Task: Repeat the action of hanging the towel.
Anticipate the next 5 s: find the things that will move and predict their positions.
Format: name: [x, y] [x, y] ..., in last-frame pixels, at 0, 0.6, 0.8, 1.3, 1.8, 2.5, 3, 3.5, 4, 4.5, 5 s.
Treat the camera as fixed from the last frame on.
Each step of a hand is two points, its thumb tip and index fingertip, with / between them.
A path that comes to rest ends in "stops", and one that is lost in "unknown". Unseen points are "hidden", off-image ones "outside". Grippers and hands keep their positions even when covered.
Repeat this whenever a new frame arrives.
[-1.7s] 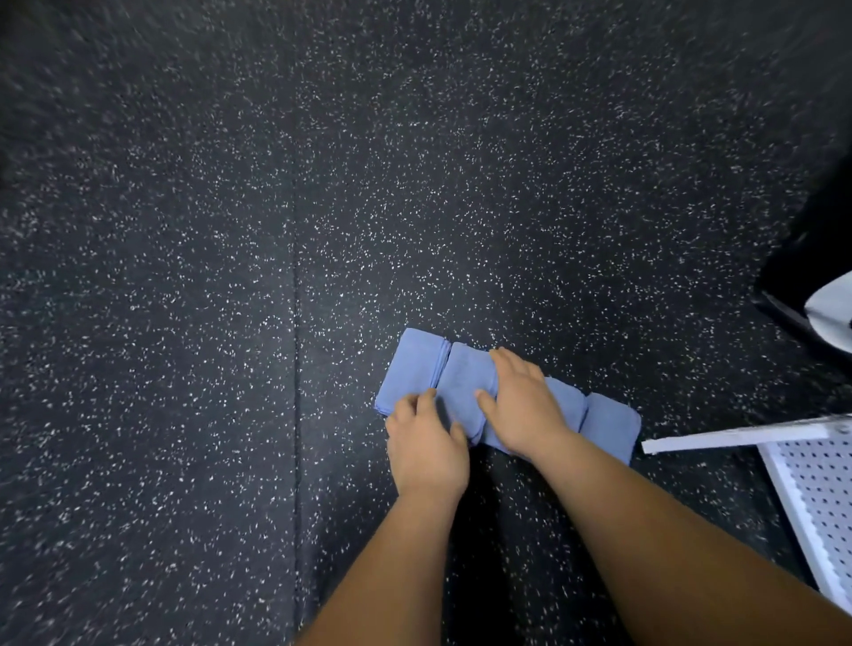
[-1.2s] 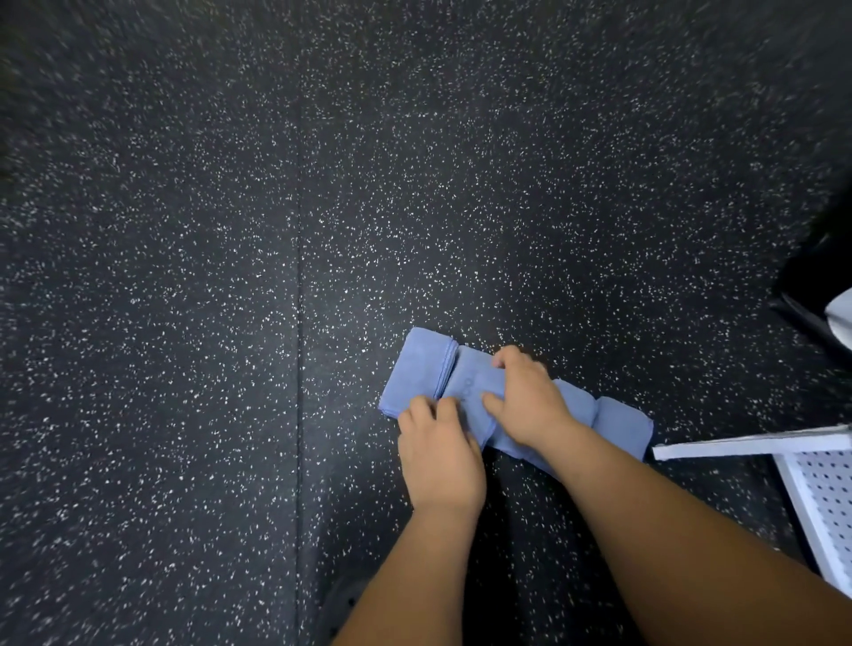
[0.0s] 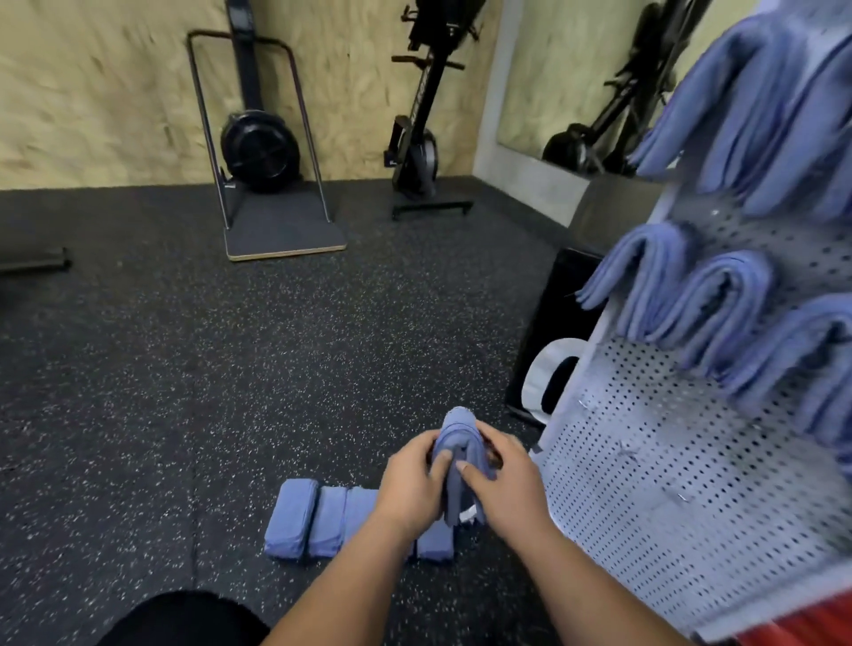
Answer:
folded blue towel: [459, 450] [565, 372] [579, 353] [592, 345] [594, 353] [592, 364] [587, 358] stops
left hand: [446, 449]/[455, 441] [537, 368]/[555, 355] [550, 348]/[568, 337] [569, 338]/[583, 329] [578, 347]/[589, 344] [566, 391]/[577, 385] [509, 445]/[507, 421] [374, 513]/[363, 495] [319, 525]/[307, 515] [295, 522]/[275, 518] [287, 531]/[265, 530]
right hand: [462, 462]/[473, 421] [580, 401]/[594, 373] [593, 386]/[607, 356] [607, 368]/[622, 346] [606, 375]/[621, 354] [589, 400]/[610, 382] [536, 453]/[557, 430] [431, 511]/[449, 484] [355, 519]/[369, 494] [319, 498]/[329, 473] [302, 499]/[309, 472]

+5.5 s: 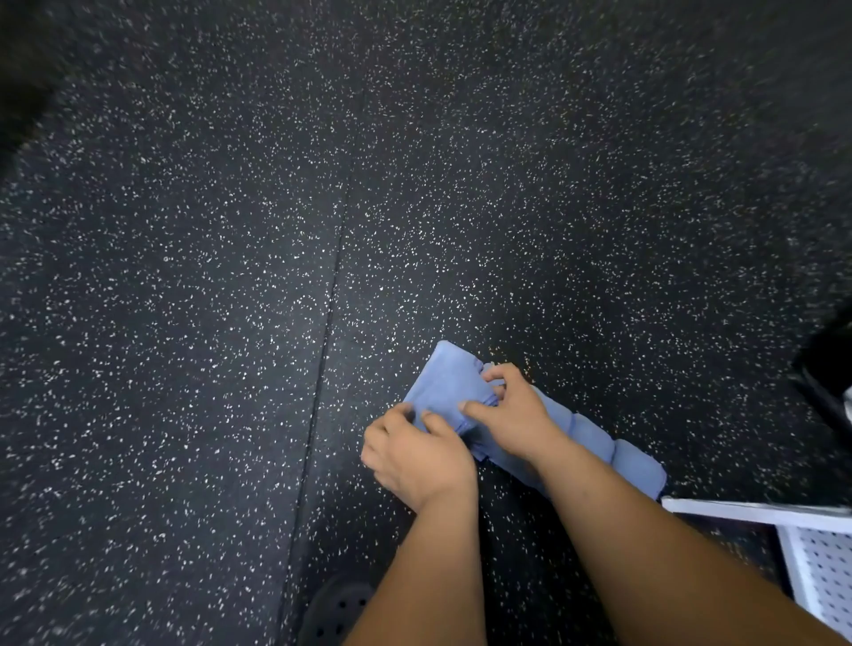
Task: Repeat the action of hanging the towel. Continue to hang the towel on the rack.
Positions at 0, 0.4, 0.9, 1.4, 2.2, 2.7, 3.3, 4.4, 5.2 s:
folded blue towel: [453, 390] [508, 410] [672, 540] outside hidden hidden outside outside outside
left hand: [424, 415]/[413, 409] [486, 426]/[480, 420] [651, 502]/[659, 508] outside unknown
right hand: [462, 409]/[479, 385] [511, 428]/[523, 399] [709, 564]/[700, 523] outside unknown

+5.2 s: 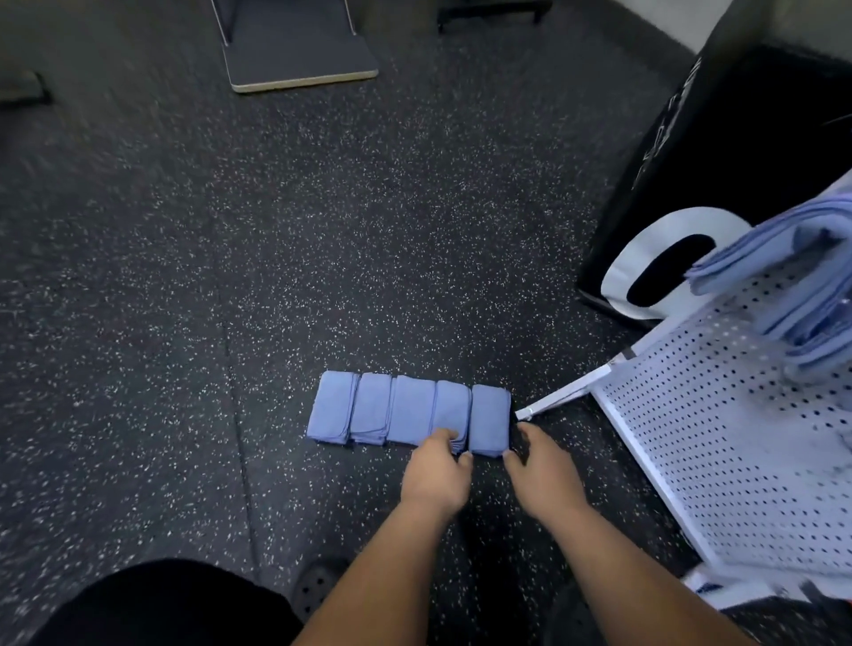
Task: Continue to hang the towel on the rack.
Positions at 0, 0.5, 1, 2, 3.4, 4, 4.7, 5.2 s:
folded blue towel: [489, 420] [489, 420] [487, 421] [549, 444] outside outside outside outside
left hand: [467, 450]/[454, 432] [471, 432]/[458, 415] [468, 447]/[456, 427] [548, 479]/[530, 421] outside outside [777, 492]/[774, 451] [529, 477]/[518, 438]
right hand: [508, 449]/[517, 426] [502, 418]/[510, 390] [499, 413]/[497, 379] [549, 443]/[562, 426] outside outside [838, 527]/outside [582, 486]/[606, 463]

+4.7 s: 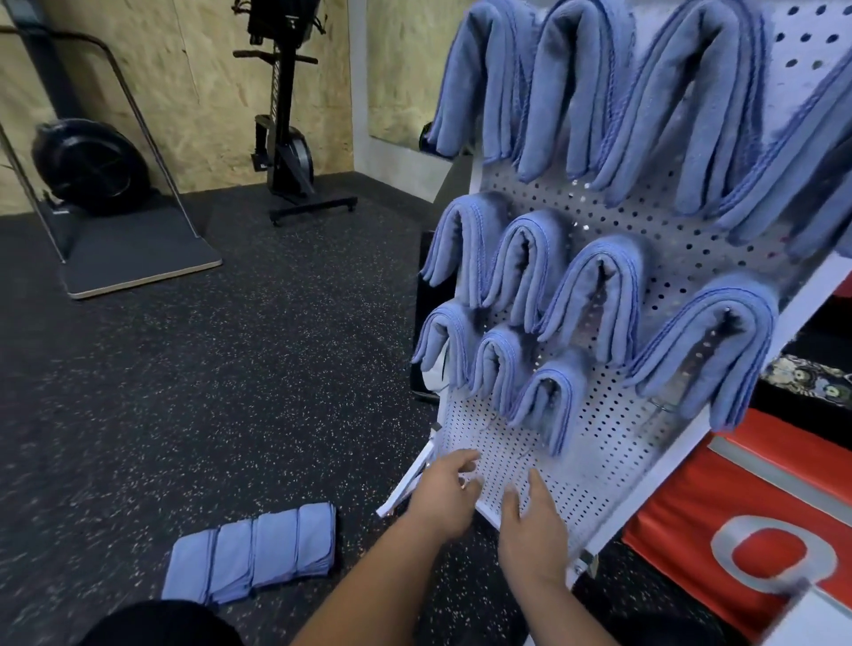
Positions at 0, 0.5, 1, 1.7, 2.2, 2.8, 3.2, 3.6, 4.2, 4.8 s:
folded blue towel: [315, 538] [315, 538] [315, 538] [311, 536] [317, 540] [333, 518] [346, 522] [399, 511] [559, 465] [634, 432]
left hand: [480, 478]/[479, 453] [350, 546]/[342, 519] [300, 555]/[289, 535] [296, 559]/[288, 545] [301, 560]/[299, 544] [325, 552]/[317, 516] [345, 522]/[334, 505] [386, 508]/[391, 503] [542, 474]/[549, 459] [601, 426]/[606, 413]
right hand: [507, 484]/[531, 465] [392, 536]/[415, 513] [332, 542]/[349, 516] [314, 533]/[317, 501] [319, 541]/[328, 518] [325, 526]/[333, 499] [338, 513]/[344, 491] [398, 510]/[406, 467] [586, 497]/[592, 466] [663, 467]/[676, 432]

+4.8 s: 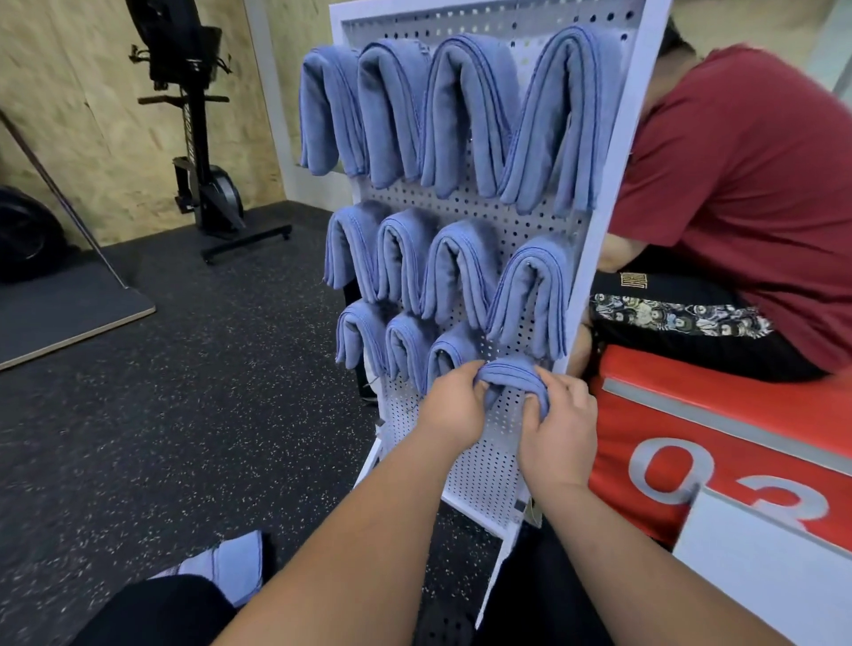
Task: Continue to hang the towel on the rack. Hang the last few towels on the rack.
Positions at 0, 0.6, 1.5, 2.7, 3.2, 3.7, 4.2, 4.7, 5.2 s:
folded blue towel: [513, 378] [517, 386] [512, 401] stops
folded blue towel: [240, 565] [240, 565] [240, 565] [241, 566] [245, 558] [259, 507] [292, 494] [326, 421] [357, 388]
left hand: [483, 378]/[490, 368] [496, 402]/[500, 401] [304, 531]/[293, 516] [224, 587]/[211, 572] [234, 580]/[231, 563] [264, 515]/[248, 500] [283, 479]/[286, 473] [309, 429]/[314, 415] [337, 391]/[346, 381]
right hand: [533, 400]/[540, 370] [504, 414]/[523, 391] [349, 528]/[365, 496] [243, 551]/[245, 524] [253, 562]/[257, 540] [270, 503]/[270, 489] [283, 497]/[301, 466] [345, 435]/[348, 414] [372, 401]/[376, 382]

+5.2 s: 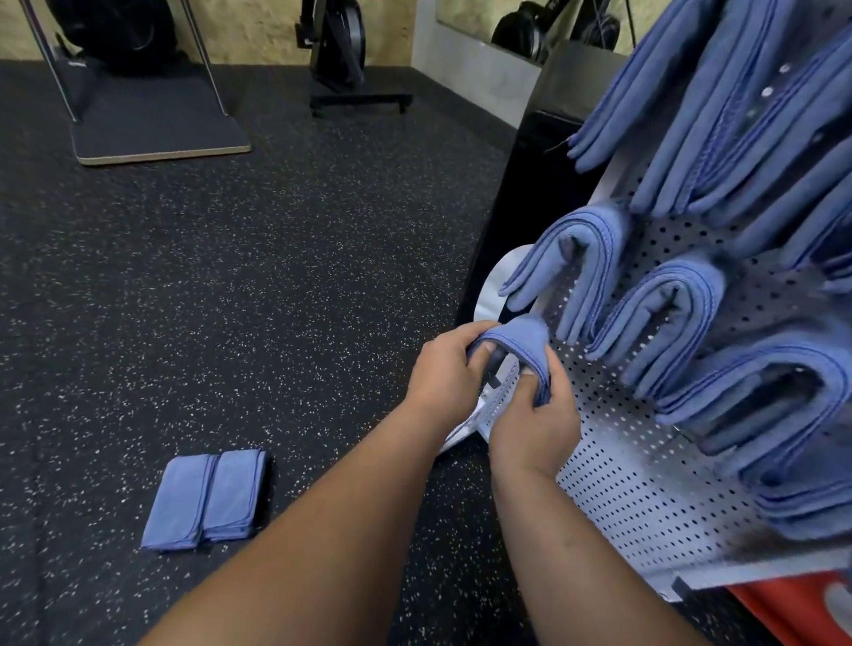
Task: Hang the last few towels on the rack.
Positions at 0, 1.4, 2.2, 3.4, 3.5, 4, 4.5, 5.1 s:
folded blue towel: [234, 494] [234, 494] [234, 494] [379, 461] [405, 466] [504, 465] [579, 415] [586, 408]
left hand: [489, 341]/[507, 330] [345, 465]/[335, 445] [215, 509]/[208, 480] [375, 473]/[366, 445] [396, 475]/[395, 447] [483, 491]/[489, 458] [535, 417]/[552, 391] [553, 401]/[563, 378]
right hand: [539, 375]/[552, 348] [396, 462]/[423, 439] [240, 493]/[258, 448] [379, 458]/[387, 433] [406, 466]/[418, 440] [529, 492]/[533, 461] [605, 457]/[618, 426] [605, 430]/[624, 408]

